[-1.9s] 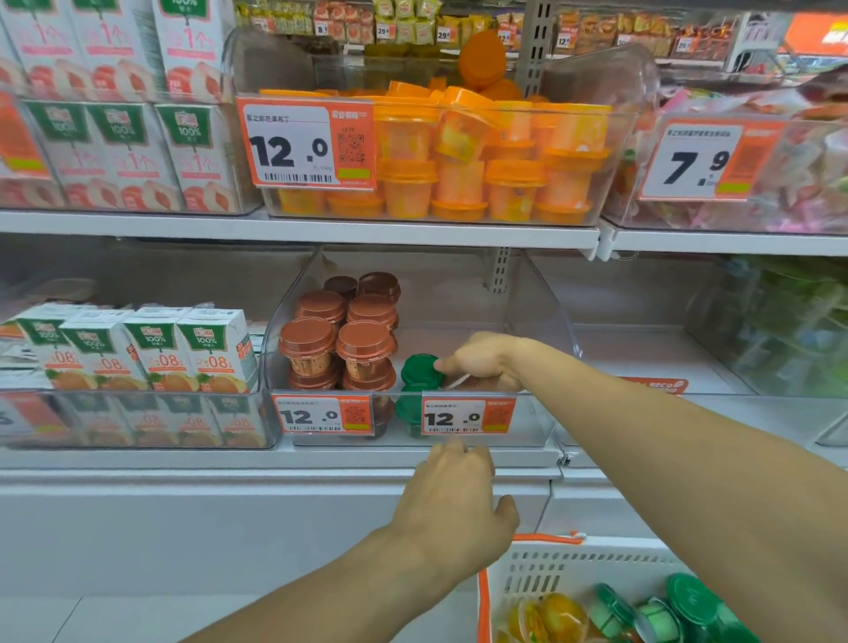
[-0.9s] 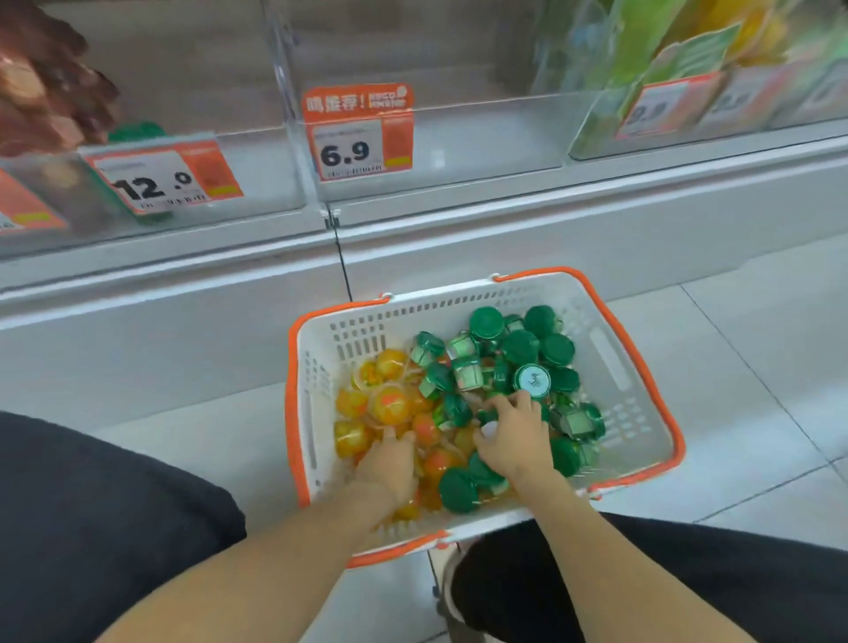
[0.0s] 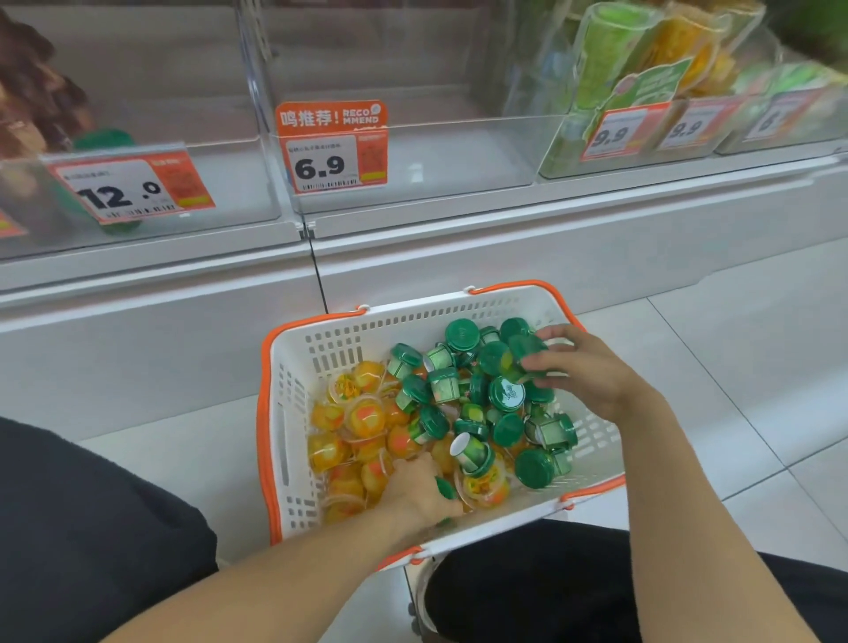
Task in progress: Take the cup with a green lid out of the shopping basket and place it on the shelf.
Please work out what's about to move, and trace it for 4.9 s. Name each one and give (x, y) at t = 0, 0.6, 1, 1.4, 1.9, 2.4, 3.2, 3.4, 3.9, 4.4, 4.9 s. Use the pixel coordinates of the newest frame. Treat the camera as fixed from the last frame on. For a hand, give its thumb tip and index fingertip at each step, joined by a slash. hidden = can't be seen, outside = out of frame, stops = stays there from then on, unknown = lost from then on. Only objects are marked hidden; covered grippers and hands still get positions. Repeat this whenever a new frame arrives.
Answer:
green-lidded jelly cup: (529, 354) (290, 179) (98, 60) (128, 123) (113, 120) stops
green-lidded jelly cup: (445, 488) (194, 291) (71, 245) (75, 194) (7, 93) (125, 55) (124, 92) stops
left hand: (466, 508)/(437, 468) (230, 296)/(223, 273) (111, 254)/(86, 238) (113, 195)/(75, 162) (72, 111)/outside (143, 219)/(87, 128) (153, 188)/(97, 105) (138, 178)/(132, 135) (393, 474)/(376, 438) (389, 431)/(381, 412) (395, 421)/(419, 379)
right hand: (521, 366)/(531, 343) (273, 117)/(259, 156) (40, 32)/(86, 40) (104, 128)/(148, 125) outside (94, 43)/(132, 53) (116, 35)/(130, 57) (187, 66)/(178, 78) (426, 445)/(423, 421) (422, 436)/(430, 397) (439, 443)/(431, 398)

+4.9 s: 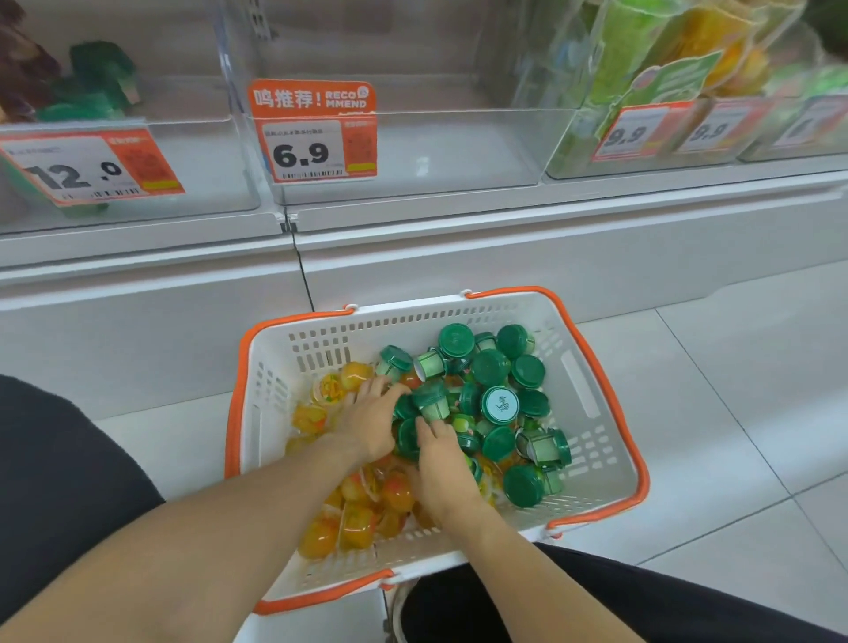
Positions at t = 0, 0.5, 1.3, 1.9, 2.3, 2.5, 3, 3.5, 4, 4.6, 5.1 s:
green-lidded jelly cup: (409, 439) (412, 448) outside (67, 83) (97, 120) (109, 135) (109, 135) (109, 135) (109, 135) (109, 135) hidden
green-lidded jelly cup: (405, 408) (403, 417) (215, 291) outside outside outside (142, 113) stops
left hand: (380, 429)/(409, 385) (400, 427)/(406, 404) (242, 308)/(228, 265) outside (0, 75)/outside (41, 146)/outside (61, 181)/(43, 97) (71, 180)/(57, 106) (93, 197)/(83, 131) (205, 328)/(226, 329) (375, 452)/(372, 420)
right hand: (425, 455)/(420, 407) (401, 476)/(415, 422) outside (33, 115)/(169, 156) outside outside/(87, 10) (154, 97)/(176, 122) (68, 33)/(71, 8) (77, 62)/(70, 60) (111, 65)/(111, 81) (438, 464)/(433, 419)

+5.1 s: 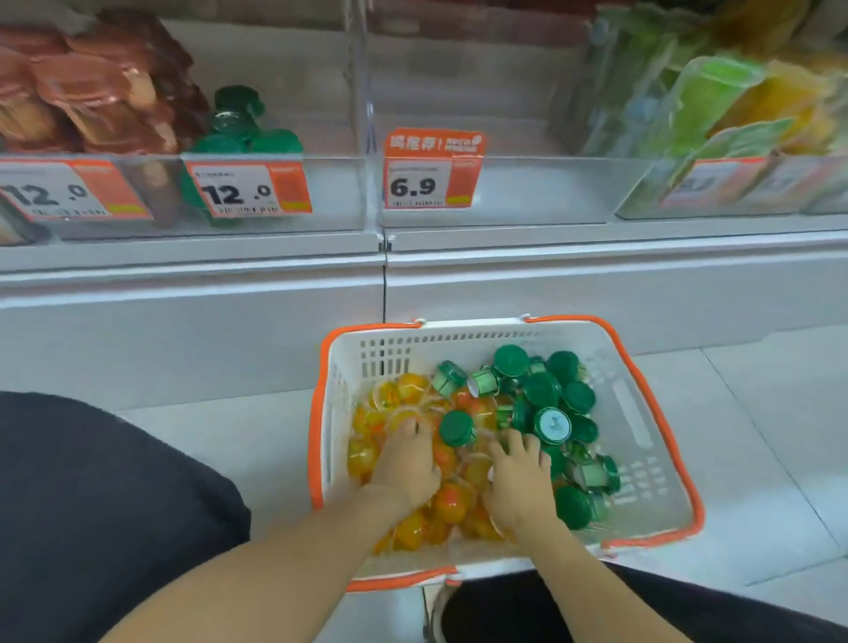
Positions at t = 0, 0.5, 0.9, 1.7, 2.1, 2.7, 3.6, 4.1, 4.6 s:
green-lidded jelly cup: hidden (508, 472) (508, 452) (266, 84) (220, 142) (212, 151) stops
green-lidded jelly cup: (456, 428) (468, 432) (455, 407) (205, 268) (202, 242) (201, 246) (280, 136) (266, 142) (269, 145)
left hand: (434, 459)/(431, 429) (473, 446)/(462, 403) (475, 427)/(448, 393) (243, 295)/(222, 266) (236, 268)/(213, 230) (233, 269)/(215, 230) (207, 111)/(184, 67) (254, 209)/(241, 215) (296, 255)/(284, 262)
right hand: (491, 477)/(487, 434) (505, 490)/(506, 466) (499, 422)/(509, 438) (224, 63)/(248, 64) (185, 123)/(225, 144) (192, 89)/(229, 120) (269, 110)/(280, 141) (261, 117)/(276, 150) (259, 26)/(274, 72)

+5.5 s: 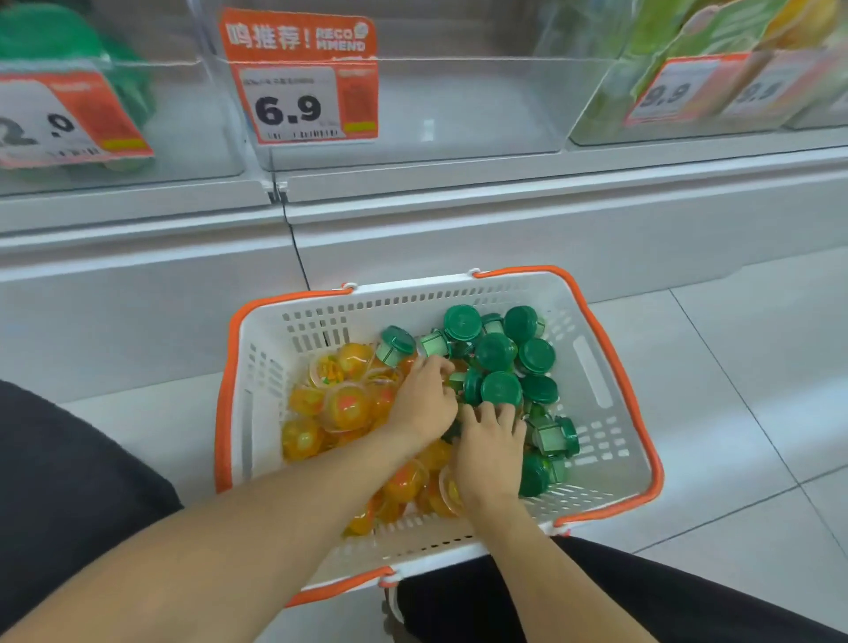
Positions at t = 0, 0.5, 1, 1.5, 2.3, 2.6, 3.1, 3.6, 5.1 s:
green-lidded jelly cup: (501, 391) (527, 420) (489, 331) (159, 162) outside (121, 21) (103, 18) stops
green-lidded jelly cup: (464, 386) (476, 389) (417, 374) outside (60, 212) (32, 198) outside outside outside
left hand: (448, 387)/(455, 366) (494, 391)/(472, 375) (423, 345)/(425, 355) (48, 136)/(129, 201) (63, 150)/(101, 181) (39, 155)/(52, 161) outside outside/(22, 73) (104, 176)/(163, 210)
right hand: (467, 435)/(464, 409) (532, 413)/(543, 407) (498, 296)/(475, 311) (72, 185)/(122, 136) outside outside/(143, 16) outside outside outside/(144, 1)

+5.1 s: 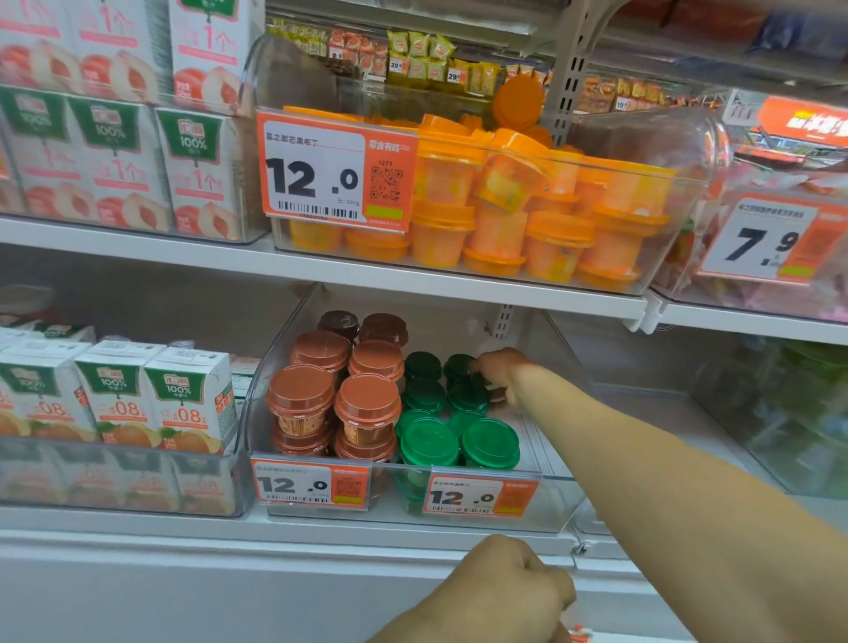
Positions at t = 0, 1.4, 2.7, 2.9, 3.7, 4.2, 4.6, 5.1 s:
green-lidded jelly cup: hidden outside (572, 403) (477, 382) (429, 402) stops
green-lidded jelly cup: hidden outside (475, 547) (447, 540) (439, 503) (487, 382) (479, 401) (475, 401)
left hand: (564, 583)/(558, 593) outside (554, 580)/(466, 503) (514, 566)/(458, 504) (489, 527)/(436, 448) (516, 478)/(470, 400) (532, 500)/(529, 492) (544, 538)/(547, 553)
right hand: (474, 368)/(473, 372) outside (548, 412)/(565, 374) (447, 382)/(478, 372) (424, 370)/(461, 381) (467, 386)/(480, 360) (448, 395)/(483, 387) (493, 367)/(504, 378)

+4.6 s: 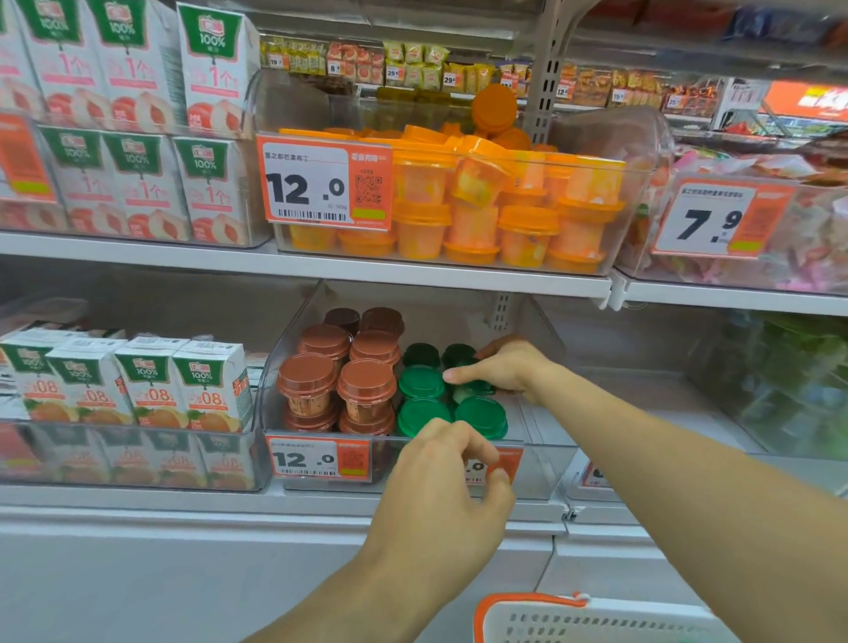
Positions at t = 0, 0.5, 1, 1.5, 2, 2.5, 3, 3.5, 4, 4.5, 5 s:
green-lidded jelly cup: hidden hidden hidden outside outside (650, 550) (515, 370) (429, 347) (424, 355) stops
green-lidded jelly cup: outside outside outside outside outside (590, 605) (456, 506) (449, 492) (443, 488) (458, 425) (495, 337)
left hand: (505, 455)/(503, 449) (518, 489)/(521, 501) outside outside outside (665, 582)/(649, 587) (518, 483)/(493, 472) (505, 485)/(471, 463) (493, 481)/(462, 459) (516, 431)/(453, 393) (519, 429)/(487, 376)
right hand: (440, 378)/(475, 370) (480, 350)/(492, 361) outside outside outside (636, 563)/(609, 520) (503, 372)/(517, 360) (410, 359)/(439, 341) (418, 349)/(440, 347) (434, 336)/(446, 371) (484, 331)/(493, 328)

